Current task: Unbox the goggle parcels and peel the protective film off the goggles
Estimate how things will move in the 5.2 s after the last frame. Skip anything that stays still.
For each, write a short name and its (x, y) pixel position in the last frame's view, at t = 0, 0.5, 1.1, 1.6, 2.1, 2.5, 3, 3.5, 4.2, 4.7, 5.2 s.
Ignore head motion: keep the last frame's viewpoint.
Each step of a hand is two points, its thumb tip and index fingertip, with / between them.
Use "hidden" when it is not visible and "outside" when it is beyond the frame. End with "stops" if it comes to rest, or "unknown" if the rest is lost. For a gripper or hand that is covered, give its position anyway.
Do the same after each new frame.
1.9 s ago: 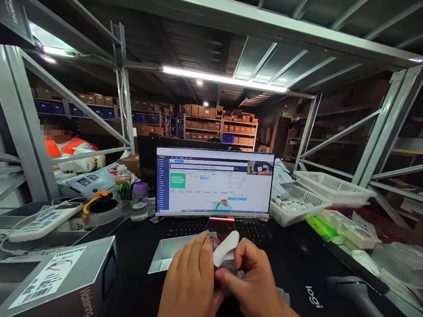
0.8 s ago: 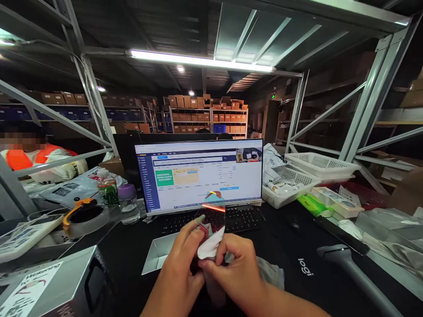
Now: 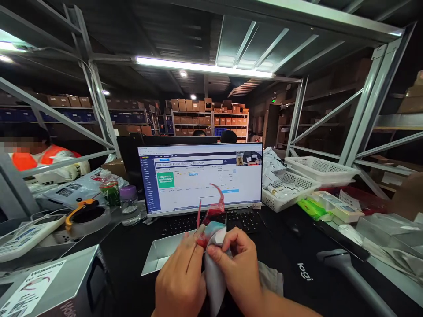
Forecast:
red tinted goggles: (213, 225) (220, 227) (220, 235) (215, 218) (219, 232) (229, 225) (213, 229) (215, 231) (226, 236) (230, 242) (227, 244)
light gray cleaning cloth: (215, 266) (226, 262) (257, 209) (226, 225) (218, 228) (213, 234) (252, 217) (225, 262) (234, 257) (235, 251) (229, 257)
left hand: (196, 255)/(207, 243) (208, 250)/(214, 241) (205, 251)/(213, 248) (208, 249)/(208, 239) (210, 254)/(210, 249) (213, 258)/(212, 261) (206, 246)/(205, 245) (212, 253)/(212, 242) (210, 259)/(217, 261) (227, 272)/(216, 269) (218, 266)/(215, 260)
right hand: (210, 245)/(225, 249) (227, 230)/(245, 231) (260, 211)/(265, 202) (217, 248)/(204, 248) (221, 251)/(208, 245) (219, 255)/(206, 244) (247, 200)/(247, 197) (211, 242)/(206, 225) (217, 236)/(217, 222) (225, 223)/(227, 213) unknown

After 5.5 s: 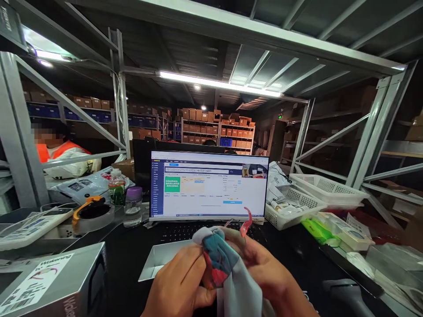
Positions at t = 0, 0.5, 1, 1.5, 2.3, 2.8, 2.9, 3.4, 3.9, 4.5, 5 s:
red tinted goggles: (223, 254) (224, 249) (218, 243) (222, 240) (219, 237) (216, 235) (214, 233) (207, 233) (209, 230) (225, 239) (219, 233)
light gray cleaning cloth: (233, 271) (235, 266) (231, 269) (234, 242) (230, 250) (214, 263) (211, 262) (232, 256) (218, 256) (216, 262) (215, 268)
left hand: (215, 277)/(213, 260) (211, 279)/(209, 260) (210, 266)/(207, 253) (213, 259)/(214, 255) (212, 259)/(212, 247) (203, 255)/(206, 242) (200, 255)/(203, 241) (204, 251)/(199, 244) (203, 258)/(198, 238) (208, 258)/(220, 244) (194, 269)/(210, 246)
right hand: (233, 287)/(215, 238) (213, 285)/(207, 255) (221, 287)/(215, 285) (236, 232)/(235, 228) (230, 241)/(231, 229) (209, 258)/(233, 257) (206, 262)/(231, 261) (235, 249)/(245, 241) (222, 257)/(233, 253) unknown

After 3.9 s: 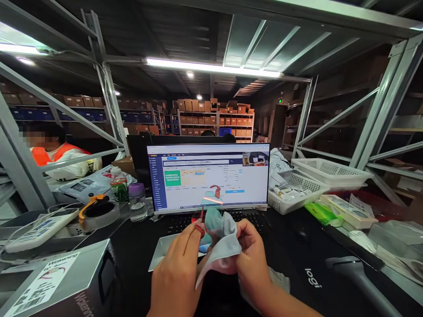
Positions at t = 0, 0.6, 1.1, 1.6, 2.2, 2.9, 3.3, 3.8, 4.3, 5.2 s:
red tinted goggles: (210, 222) (228, 229) (220, 223) (225, 225) (220, 226) (226, 273) (225, 275) (232, 272) (221, 243) (213, 237)
light gray cleaning cloth: (221, 247) (219, 253) (218, 258) (239, 241) (267, 219) (263, 275) (238, 282) (266, 268) (268, 211) (230, 237)
left hand: (205, 250)/(200, 231) (211, 248)/(222, 234) (198, 260)/(212, 236) (220, 259)/(217, 239) (204, 242)/(210, 235) (213, 269)/(224, 265) (219, 261)/(229, 264) (221, 267)/(224, 266) (207, 248)/(208, 249) (206, 243)/(208, 243)

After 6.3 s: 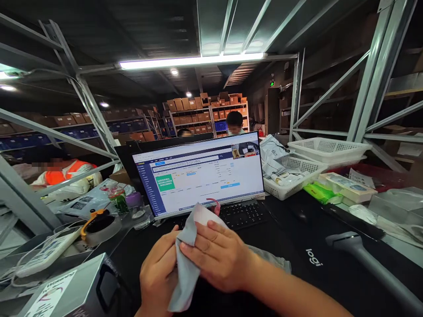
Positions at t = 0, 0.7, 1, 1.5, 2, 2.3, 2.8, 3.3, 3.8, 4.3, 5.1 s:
red tinted goggles: (198, 231) (198, 234) (191, 231) (203, 240) (213, 238) (216, 237) (201, 232) (206, 225) (190, 256) (193, 260) (203, 254)
light gray cleaning cloth: (189, 252) (224, 210) (227, 213) (216, 259) (224, 249) (222, 239) (219, 261) (205, 263) (211, 257) (221, 263) (234, 253)
right hand: (197, 268)/(183, 244) (230, 206)/(221, 196) (223, 205)/(219, 203) (204, 230)/(203, 234) (214, 222)/(213, 227) (216, 216)/(210, 218) (201, 260)/(211, 241) (218, 251)/(226, 246) (215, 250)/(226, 250) (228, 258)/(233, 252) (238, 254)/(245, 240)

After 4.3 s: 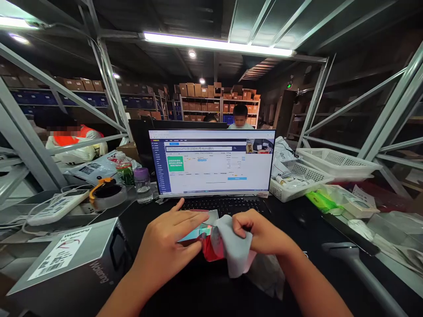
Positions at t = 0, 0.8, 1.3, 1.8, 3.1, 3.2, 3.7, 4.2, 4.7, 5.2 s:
red tinted goggles: (208, 238) (216, 234) (204, 228) (202, 229) (205, 230) (206, 229) (221, 221) (219, 223) (215, 211) (281, 212)
light gray cleaning cloth: (234, 245) (244, 238) (266, 204) (258, 216) stops
gray drawstring pouch: (267, 273) (267, 273) (267, 273) (267, 273) (267, 273) (267, 273) (267, 273) (267, 273) (267, 273) (256, 267)
left hand: (196, 230)/(209, 218) (204, 232)/(217, 222) (192, 225)/(198, 213) (188, 224)/(194, 210) (196, 225)/(199, 212) (198, 229)/(196, 196) (197, 213)/(205, 217) (208, 218)/(211, 218) (201, 215)/(187, 229) (229, 242)/(233, 239)
right hand: (239, 242)/(245, 238) (248, 240)/(257, 229) (264, 197)/(263, 192) (257, 211)/(253, 205) (238, 226)/(230, 226) (241, 219)/(232, 219) (255, 200)/(243, 196) (245, 205)/(237, 204) (232, 213)/(236, 211) (304, 225)/(306, 223)

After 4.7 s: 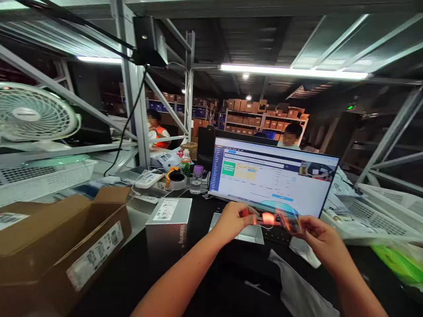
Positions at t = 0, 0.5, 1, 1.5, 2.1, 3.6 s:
red tinted goggles: (275, 219) (345, 248) (373, 278) (397, 285) (382, 287) outside
gray drawstring pouch: (299, 291) (306, 296) (284, 275) (307, 238) (270, 264) (311, 277)
left hand: (265, 217)/(248, 225) (282, 255)/(285, 254) outside/(341, 311) (312, 236)/(313, 243) (272, 294)/(279, 276) (321, 260)/(316, 268)
right hand: (293, 226)/(292, 226) (383, 273)/(383, 274) outside outside outside outside

